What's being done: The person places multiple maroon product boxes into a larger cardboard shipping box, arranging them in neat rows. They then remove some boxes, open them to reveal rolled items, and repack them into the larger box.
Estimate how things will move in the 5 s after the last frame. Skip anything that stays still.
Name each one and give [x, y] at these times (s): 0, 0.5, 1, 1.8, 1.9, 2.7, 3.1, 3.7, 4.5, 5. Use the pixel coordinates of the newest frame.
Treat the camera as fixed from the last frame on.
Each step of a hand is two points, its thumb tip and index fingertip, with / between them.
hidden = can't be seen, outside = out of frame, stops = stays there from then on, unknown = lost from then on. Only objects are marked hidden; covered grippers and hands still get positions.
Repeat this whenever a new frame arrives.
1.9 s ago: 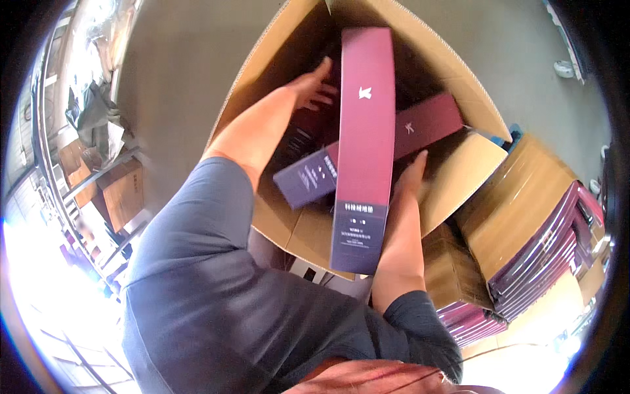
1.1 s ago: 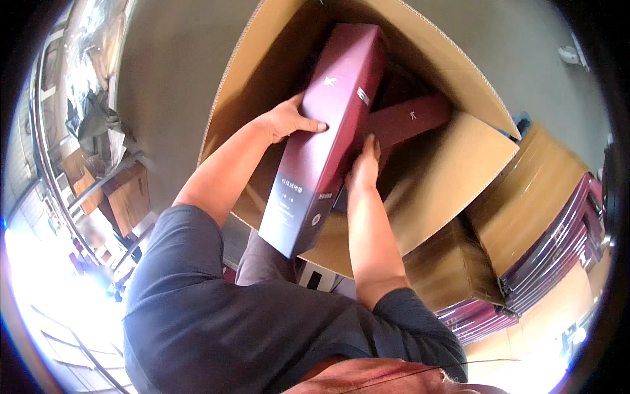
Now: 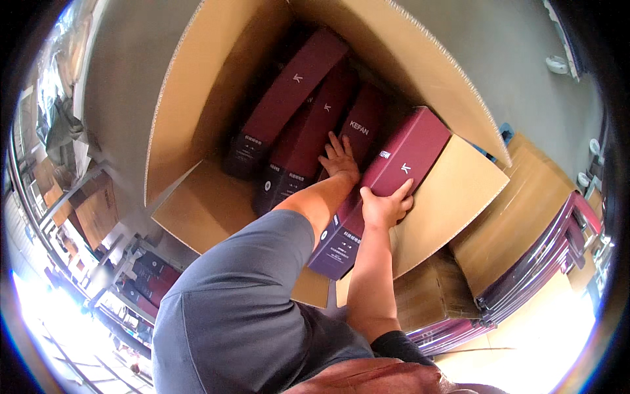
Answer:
long maroon product box: [285, 97] [285, 97] [285, 97] [285, 97] [285, 97] [285, 97] [285, 97] [285, 97] [268, 81] [302, 99]
long maroon product box: [384, 187] [371, 189] [382, 169] [374, 151] [381, 149] stops
long maroon product box: [352, 143] [339, 136] [350, 142] [348, 125] [353, 127] stops
long maroon product box: [310, 133] [310, 133] [310, 133] [310, 133] [310, 133] [298, 94] [313, 105] [322, 112] stops
left hand: [353, 164]/[342, 136] [349, 165]/[325, 121] [354, 163]/[341, 127] [343, 153]/[336, 120] [340, 152]/[337, 121] [314, 125]/[297, 98] [305, 134]/[297, 103] [324, 142]/[315, 114] [269, 117]/[252, 84] [302, 141]/[292, 103]
right hand: [367, 190]/[414, 181] [361, 178]/[401, 169] [365, 166]/[408, 157] [362, 156]/[380, 151] [366, 154]/[376, 150] [335, 141]/[337, 134] [343, 141]/[349, 132] [335, 129]/[345, 117] [311, 77]/[344, 59] [333, 80]/[365, 72]

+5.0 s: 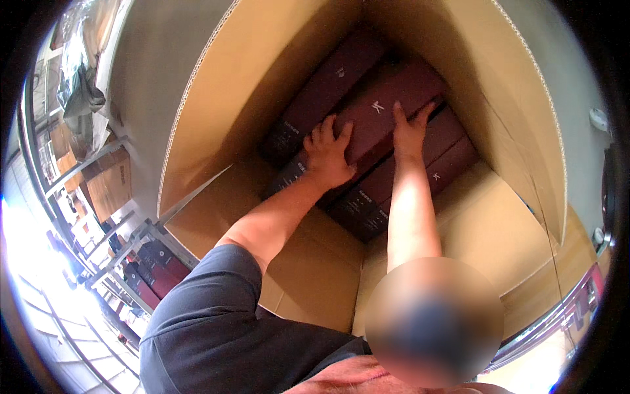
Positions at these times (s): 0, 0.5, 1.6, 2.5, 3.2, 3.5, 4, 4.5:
long maroon product box: [362, 122] [349, 112] [411, 181] [361, 132] [344, 89] [335, 101] [337, 89] [337, 89]
long maroon product box: [325, 89] [325, 89] [359, 114] hidden [366, 120] stops
left hand: [350, 166]/[347, 122] [344, 153]/[339, 112] [364, 114]/[344, 89] [375, 149]/[348, 95] [332, 95]/[325, 77] [340, 122]/[326, 99] [338, 129]/[323, 106] [301, 178]/[303, 164]
right hand: [396, 104]/[429, 101] [386, 88]/[409, 87] [457, 171]/[445, 150] [413, 98]/[394, 86] [370, 74]/[390, 73] [360, 69]/[369, 43] [360, 93]/[372, 69] [377, 192]/[393, 178]

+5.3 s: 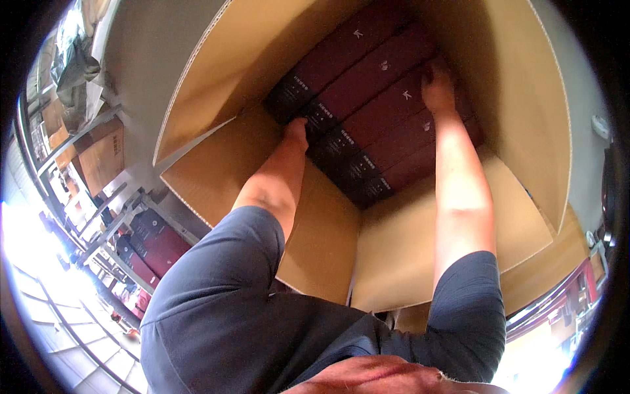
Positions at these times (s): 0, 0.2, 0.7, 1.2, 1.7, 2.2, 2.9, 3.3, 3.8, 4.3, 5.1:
maroon product box with cord handle: hidden hidden hidden hidden hidden hidden hidden hidden [199, 329] [163, 302] [205, 343]
left hand: [301, 117]/[303, 121] [306, 126]/[302, 132] [315, 125]/[306, 132] [303, 171]/[298, 159] [276, 258]/[279, 228] [198, 219]/[196, 189] [360, 319]/[391, 296] [404, 327]/[421, 311] [420, 342]/[428, 336] [325, 340]/[332, 341] [379, 348]/[387, 345]
right hand: [423, 76]/[433, 62] [424, 59]/[434, 45] [410, 66]/[423, 50] [387, 210]/[405, 195] [422, 289]/[452, 275] [351, 324]/[373, 318] [327, 344]/[334, 339] [339, 346]/[339, 339] [256, 315]/[252, 306] [183, 306]/[171, 300] [202, 303]/[195, 300]

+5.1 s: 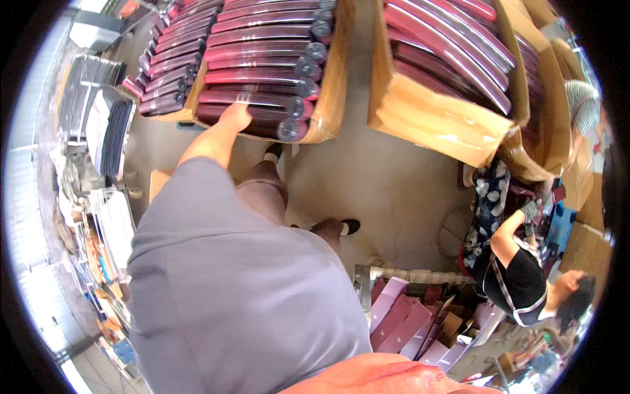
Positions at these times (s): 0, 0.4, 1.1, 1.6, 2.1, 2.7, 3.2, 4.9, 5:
maroon product box with cord handle: [414, 331] [417, 286] [93, 35] [128, 90] [123, 82] [112, 90] [120, 84] [87, 87] [84, 88]
plastic-wrapped maroon rolled mat: [256, 56] [265, 62] [107, 10] [88, 52] [163, 73] [157, 88] [161, 84] hidden hidden
left hand: [245, 114]/[245, 108] [277, 54]/[282, 46] unknown
right hand: [442, 311]/[452, 320] [409, 281]/[436, 291] [97, 11]/outside [146, 59]/[152, 50] [147, 57]/[151, 45] [148, 62]/[157, 49] [153, 54]/[156, 47] [126, 96]/[141, 51] [120, 108]/[135, 57]

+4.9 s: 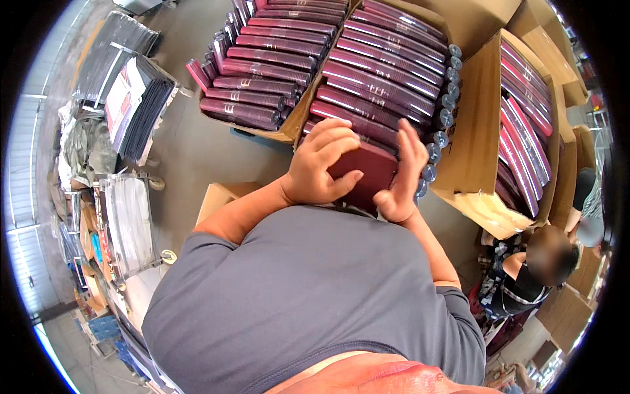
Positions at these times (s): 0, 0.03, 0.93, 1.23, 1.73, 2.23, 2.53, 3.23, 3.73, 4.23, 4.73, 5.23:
maroon product box with cord handle: [362, 172] [363, 176] [340, 171] [341, 169] [365, 141] [267, 70] [265, 80] [266, 74] stops
maroon product box with cord handle: hidden hidden hidden hidden hidden hidden hidden [431, 352] [434, 359] [493, 334] [445, 147] [383, 106]
plastic-wrapped maroon rolled mat: [379, 89] [379, 89] [379, 89] [379, 89] [379, 89] [379, 89] [379, 89] [379, 89] [379, 89] [379, 89] [372, 96] [332, 3]
left hand: [357, 169]/[358, 144] [358, 175]/[360, 150] [331, 143]/[337, 134] [337, 141]/[343, 125] [356, 172]/[358, 119] [258, 45]/[261, 50] [271, 74]/[252, 62] [295, 174]/[292, 151] [327, 189]/[328, 170] [360, 120]/[369, 102] [378, 100]/[385, 87] [341, 3]/outside
right hand: [373, 188]/[401, 133] [363, 201]/[393, 136] [370, 148]/[364, 137] [373, 142]/[373, 141] [406, 111]/[373, 105] [388, 149]/[373, 151] [380, 231]/[376, 237] [450, 333]/[445, 352] [436, 352]/[434, 352] [516, 329]/[525, 322] [509, 185]/[518, 163] [451, 155]/[446, 113]

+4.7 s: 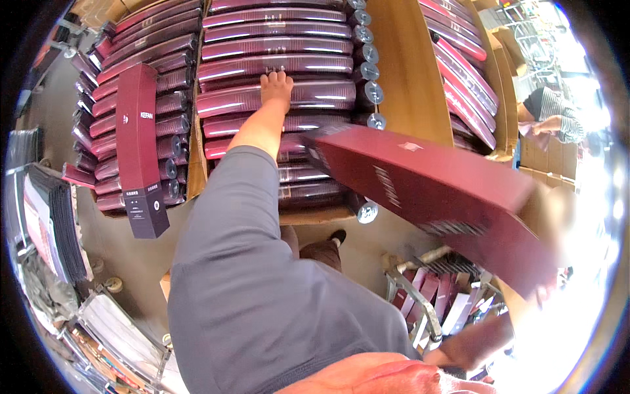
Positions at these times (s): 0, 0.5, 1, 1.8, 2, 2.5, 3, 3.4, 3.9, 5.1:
maroon product box with cord handle: [428, 192] [339, 212] [365, 210] [379, 194] [358, 219] [333, 243] [329, 263] [322, 225] [335, 193] [368, 193]
plastic-wrapped maroon rolled mat: [276, 97] [159, 12] hidden [386, 179] [347, 217] [323, 240] [322, 260] [315, 221] [334, 177] hidden
left hand: [284, 98]/[287, 78] [174, 3]/outside unknown
right hand: [528, 271]/[529, 203] [465, 263]/[444, 174] [466, 221]/[440, 152] [466, 218]/[446, 136] [458, 243]/[436, 163] [445, 270]/[421, 195] [449, 268]/[422, 196] [448, 241]/[415, 171] [482, 192]/[430, 130] [350, 191]/[397, 125]

